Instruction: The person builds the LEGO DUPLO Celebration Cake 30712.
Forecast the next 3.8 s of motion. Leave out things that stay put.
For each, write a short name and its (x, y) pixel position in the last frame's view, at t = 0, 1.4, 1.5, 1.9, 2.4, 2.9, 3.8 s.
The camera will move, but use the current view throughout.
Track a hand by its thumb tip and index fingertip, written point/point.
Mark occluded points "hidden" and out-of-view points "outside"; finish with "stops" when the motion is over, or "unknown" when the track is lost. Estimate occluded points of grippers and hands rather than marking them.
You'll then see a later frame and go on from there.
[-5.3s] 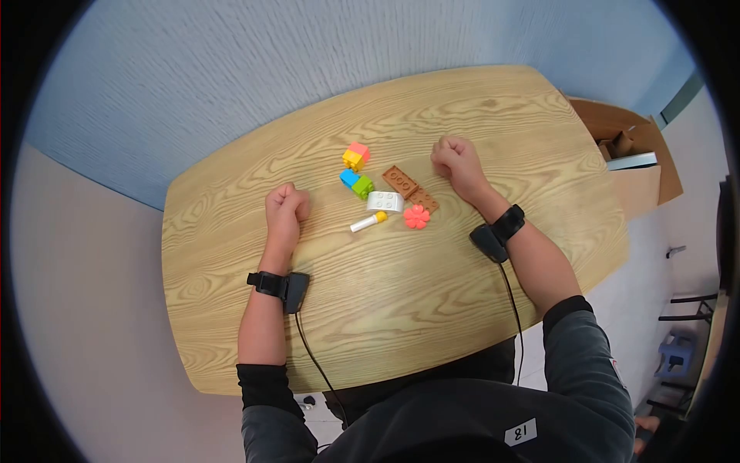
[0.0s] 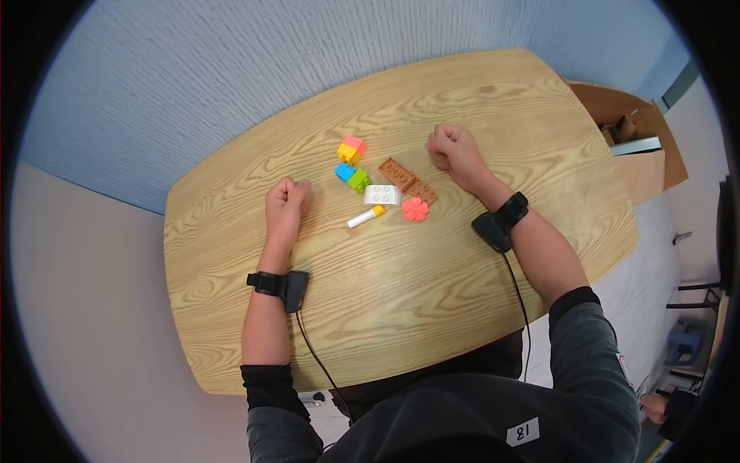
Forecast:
brown flat DUPLO plate: (397, 174) (397, 174) (397, 174) (397, 174) (397, 174) (397, 174) (396, 157)

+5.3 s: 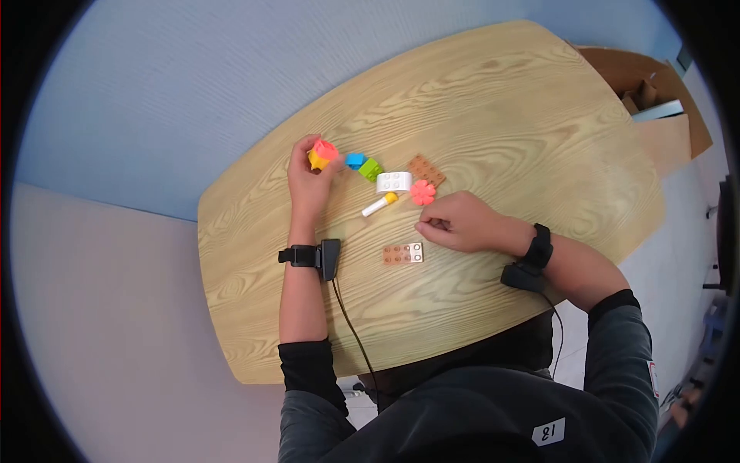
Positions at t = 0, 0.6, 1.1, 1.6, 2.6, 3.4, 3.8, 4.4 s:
brown flat DUPLO plate: (404, 253) (404, 253) (404, 253) (404, 253) (401, 251) (397, 234) (395, 225) (400, 226)
coral red number 2 brick: (326, 150) (307, 165) (309, 166) (309, 164) (324, 158) (409, 223) (410, 217) (413, 217)
yellow square brick: (317, 160) (310, 176) (303, 175) (301, 174) (336, 189) stops
left hand: (342, 150)/(322, 135) (308, 163)/(309, 147) (308, 163)/(311, 144) (313, 165)/(313, 142) (319, 159)/(324, 151) (406, 219)/(407, 207) (414, 232)/(410, 199) (384, 209)/(378, 185)
right hand: (420, 229)/(433, 229) (418, 223)/(428, 225) (419, 224)/(427, 224) (419, 223)/(428, 225) (418, 262)/(409, 240) (418, 238)/(402, 194) (420, 230)/(405, 192) (420, 229)/(410, 200)

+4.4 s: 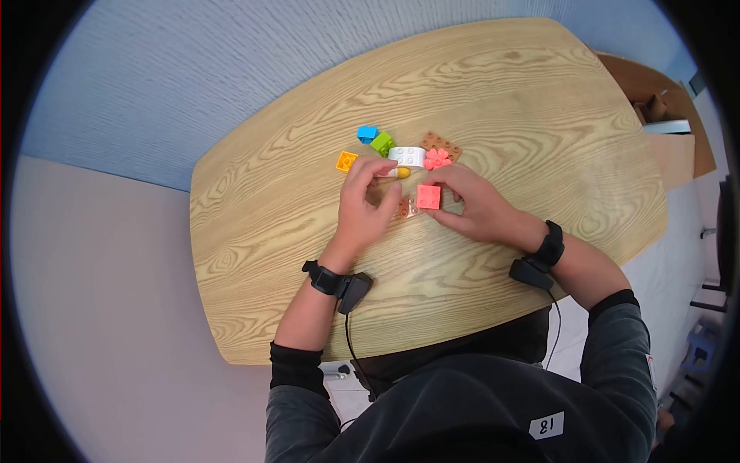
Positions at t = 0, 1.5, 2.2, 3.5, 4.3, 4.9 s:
brown flat DUPLO plate: (412, 206) (415, 205) (414, 206) (424, 181) stops
coral red number 2 brick: (429, 197) (427, 197) (428, 198) (440, 168) stops
blue number 1 brick: (368, 134) (368, 134) (363, 134) (389, 171) (395, 173) (409, 172)
green number 3 brick: (383, 144) (366, 160) hidden (347, 164) stops
left hand: (398, 186)/(394, 161) (372, 168)/(360, 144) (374, 154)/(365, 132) (403, 179)/(389, 153) (396, 180)/(389, 161) (409, 185)/(412, 161)
right hand: (435, 210)/(427, 179) (434, 210)/(430, 183) (432, 209)/(427, 180) (440, 182)/(441, 149) stops

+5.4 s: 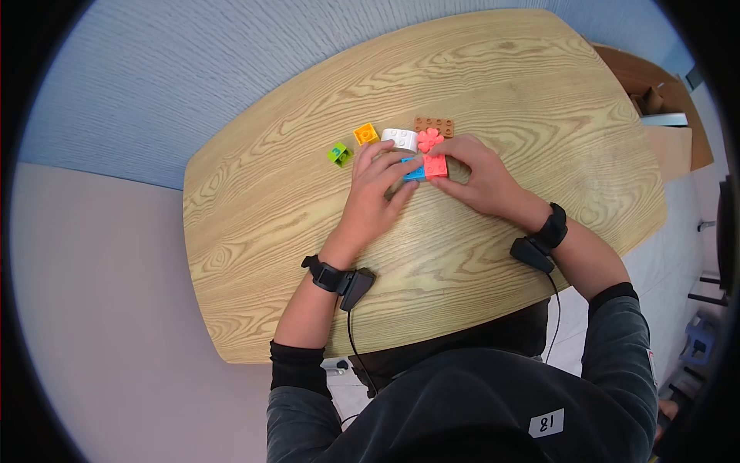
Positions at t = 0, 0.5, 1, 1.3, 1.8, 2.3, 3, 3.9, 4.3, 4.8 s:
brown flat DUPLO plate: (424, 179) (426, 190) (426, 193) (426, 194) (425, 197) (432, 196) (431, 193) stops
coral red number 2 brick: (436, 166) (435, 175) (434, 179) (434, 180) (433, 184) (433, 183) (433, 179) (433, 179) (433, 179) (434, 185)
blue number 1 brick: (414, 170) (412, 179) stops
left hand: (414, 183)/(418, 160) (425, 194)/(419, 164) (425, 203)/(417, 171) (423, 198)/(416, 170) (424, 198)/(418, 175) (415, 192)/(414, 164) (412, 186)/(416, 163) (408, 187)/(417, 163) (415, 184)/(417, 164) (406, 190)/(412, 167)
right hand: (437, 179)/(432, 148) (436, 189)/(429, 155) (435, 196)/(429, 170) (434, 198)/(428, 172) (433, 199)/(427, 175) (436, 193)/(425, 167) (435, 192)/(422, 165) (433, 192)/(422, 163) (433, 193)/(422, 166) (434, 197)/(422, 173)

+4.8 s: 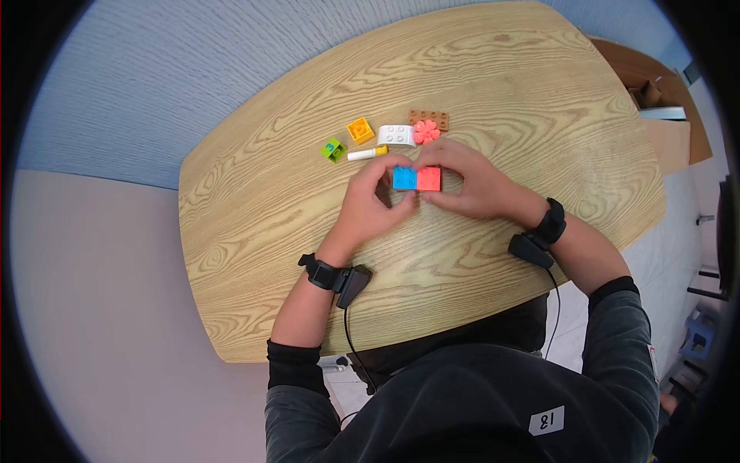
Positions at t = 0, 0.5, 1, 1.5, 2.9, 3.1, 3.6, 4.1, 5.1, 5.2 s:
yellow square brick: (360, 130) (360, 130) (360, 130) (360, 130) (361, 141) (373, 154) (368, 154) (373, 150) (416, 163) (416, 164)
blue number 1 brick: (405, 178) (403, 174) (407, 175) (407, 183) (407, 187) (406, 190) stops
green number 3 brick: (333, 149) (333, 147) (383, 156) (402, 168) (400, 169) (399, 173) (399, 175) (400, 175) (399, 183) (398, 183)
left hand: (401, 184)/(407, 160) (335, 147)/(325, 129) (394, 172)/(387, 135) (424, 191)/(413, 144) (373, 150)/(355, 138) (381, 155)/(357, 137) (379, 157)/(363, 139) (376, 157)/(368, 132) (424, 201)/(421, 151) (423, 199)/(419, 154)
right hand: (430, 190)/(417, 166) (430, 183)/(420, 161) (429, 173)/(420, 156) (427, 175)/(419, 158) (425, 179)/(422, 164) (425, 184)/(420, 157) (424, 187)/(419, 154) (424, 187)/(418, 150) (427, 178)/(421, 131) (426, 179)/(419, 138)

